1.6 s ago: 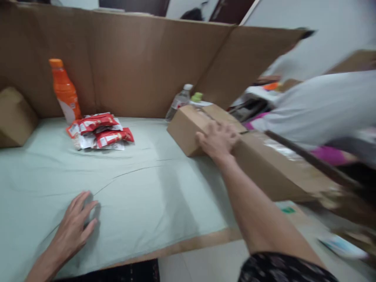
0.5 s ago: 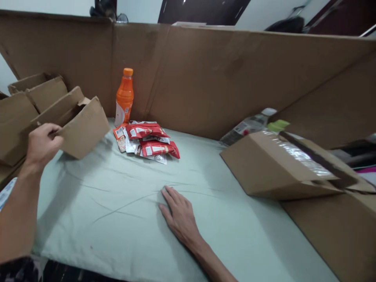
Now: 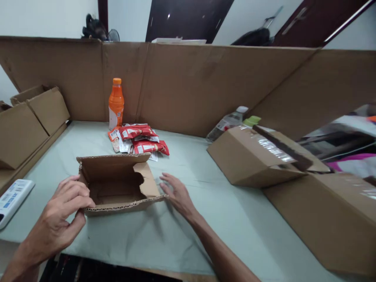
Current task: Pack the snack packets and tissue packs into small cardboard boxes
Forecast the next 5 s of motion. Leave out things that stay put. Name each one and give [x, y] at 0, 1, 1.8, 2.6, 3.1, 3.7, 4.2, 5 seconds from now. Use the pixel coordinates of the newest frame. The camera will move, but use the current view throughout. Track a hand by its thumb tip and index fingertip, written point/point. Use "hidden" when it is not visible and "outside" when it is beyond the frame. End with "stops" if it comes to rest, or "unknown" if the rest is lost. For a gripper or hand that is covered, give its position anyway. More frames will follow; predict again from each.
small cardboard box: [117, 184] [115, 191] [127, 205] [130, 204] [128, 209] [129, 206] [129, 198] [129, 217]
red snack packet: [136, 132] [175, 123] [123, 215] stops
white pouch with brown squares: hidden hidden [136, 137] [189, 115] [155, 165] [128, 206] stops
flat white printed packet: hidden hidden [130, 128] [130, 128] [130, 128] [130, 128] [131, 128] [117, 194]
left hand: [83, 205]/[95, 210] [76, 212]/[87, 220] [92, 224]/[97, 230] [97, 224]/[95, 235] [94, 228]/[95, 235] [98, 226]/[100, 229] [100, 206]/[107, 218] [95, 235]/[89, 241]
right hand: [161, 182]/[156, 177] [166, 157]/[163, 151] [129, 191]/[121, 192] [181, 136]/[176, 134] unknown

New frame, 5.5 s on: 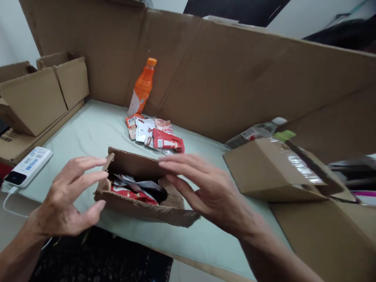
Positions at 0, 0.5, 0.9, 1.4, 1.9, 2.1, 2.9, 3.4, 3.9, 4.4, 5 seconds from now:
small cardboard box: [147, 190] [146, 185] [144, 181] [277, 208] [315, 219] [323, 229] [297, 210] stops
long cardboard box: [31, 99] [31, 99] [31, 99] [31, 99] [31, 99] [31, 99] [31, 99] [31, 99] [85, 137] [145, 192] [154, 187]
red snack packet: [168, 142] [168, 142] [168, 142] [168, 142] [168, 142] [168, 142] [168, 142] [164, 132] [167, 135] [161, 131] [192, 150]
left hand: [102, 196]/[115, 181] [106, 180]/[114, 163] [105, 177]/[116, 171] [147, 192]/[153, 177] [145, 197]/[152, 190] [148, 197]/[154, 190] [124, 184]/[131, 178] [33, 108]/[8, 86] [76, 144]/[78, 139] [100, 184]/[115, 192] [113, 179]/[128, 182]
right hand: [163, 174]/[149, 166] [161, 196]/[150, 182] [160, 217]/[147, 183] [275, 231]/[283, 211] [308, 237]/[330, 229] [324, 253]/[336, 247] [208, 185]/[214, 174] [166, 148]/[169, 143] [177, 161]/[176, 157] [164, 143]/[167, 129] [167, 148]/[167, 138]

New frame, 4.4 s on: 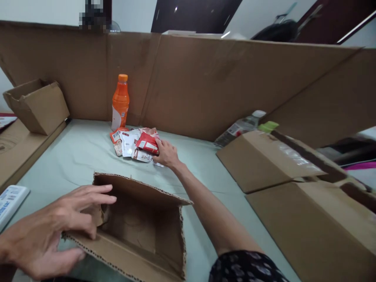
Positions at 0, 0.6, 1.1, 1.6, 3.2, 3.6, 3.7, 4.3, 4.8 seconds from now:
long cardboard box: [135, 227] [143, 220] [137, 213] [134, 211] hidden [127, 208] [130, 221] [120, 217] [115, 215]
red snack packet: [148, 144] [178, 161] stops
orange-edged snack packet: [116, 141] [116, 141] [116, 141] [116, 141] [125, 135] [212, 116] [175, 205] [110, 212] [107, 210]
white pouch with brown squares: [143, 156] [146, 155] [163, 147] hidden [163, 181] stops
left hand: [72, 236]/[92, 243] [88, 226]/[105, 229] [84, 232]/[96, 243] [84, 229]/[95, 240] unknown
right hand: [154, 156]/[154, 141] [157, 162]/[156, 151] [166, 148]/[163, 150] [266, 156]/[262, 158] [128, 140]/[130, 139] [217, 160]/[223, 144] [208, 204]/[204, 212] [132, 215]/[129, 224] [133, 210]/[120, 219]

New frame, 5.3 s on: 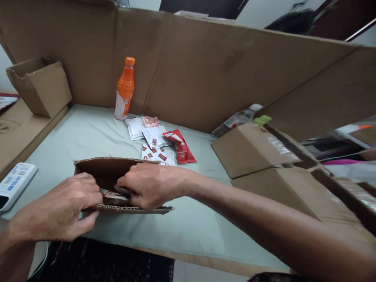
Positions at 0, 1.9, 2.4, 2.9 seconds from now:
long cardboard box: [117, 186] [124, 194] [120, 199] [121, 200]
white pouch with brown squares: [156, 137] hidden [156, 183] [131, 172]
left hand: [96, 207]/[97, 218] [97, 215]/[100, 222] [92, 216]/[90, 222] [100, 198]/[108, 194]

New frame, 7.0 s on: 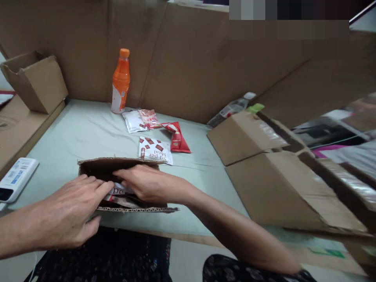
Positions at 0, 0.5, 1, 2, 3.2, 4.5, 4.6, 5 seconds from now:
long cardboard box: [125, 186] [126, 186] [126, 185] [121, 184] [118, 179] [227, 138] [222, 133] [221, 134]
white pouch with brown squares: [155, 150] [155, 146] [149, 152] [118, 179] hidden hidden hidden hidden
left hand: [97, 212]/[115, 190] [94, 210]/[110, 209] [101, 207]/[108, 210] [93, 201]/[101, 201] [89, 189]/[99, 175] [136, 194]/[144, 186] [135, 195]/[144, 186] [116, 180]/[123, 169]
right hand: [127, 187]/[118, 187] [159, 157]/[155, 152] unknown

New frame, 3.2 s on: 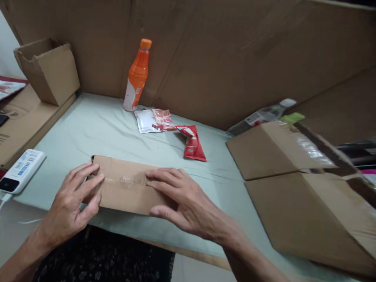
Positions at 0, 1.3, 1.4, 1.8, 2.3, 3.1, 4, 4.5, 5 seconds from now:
long cardboard box: [129, 186] [257, 148] [251, 141] stops
open cardboard box: [50, 72] [50, 72] [50, 72] [50, 72] [54, 67] [163, 146] [169, 149] [141, 158] [126, 153]
red snack packet: [192, 143] [192, 143] [192, 143] [192, 143] [186, 137] [186, 154] [181, 147] [227, 106] [124, 164]
left hand: [95, 191]/[108, 177] [142, 197]/[152, 189] [141, 199]/[151, 190] [122, 181]/[131, 170] [52, 74]/[33, 51] [88, 151]/[96, 151] [97, 160]/[105, 159] [93, 161]/[103, 163] [103, 173]/[118, 160]
right hand: [150, 207]/[145, 187] [250, 150]/[271, 144] [250, 143]/[270, 136] [192, 148]/[200, 141] [179, 150]/[183, 146] [202, 171]/[196, 168] [193, 157]/[189, 149] [202, 136]/[197, 128] [131, 167]/[127, 168]

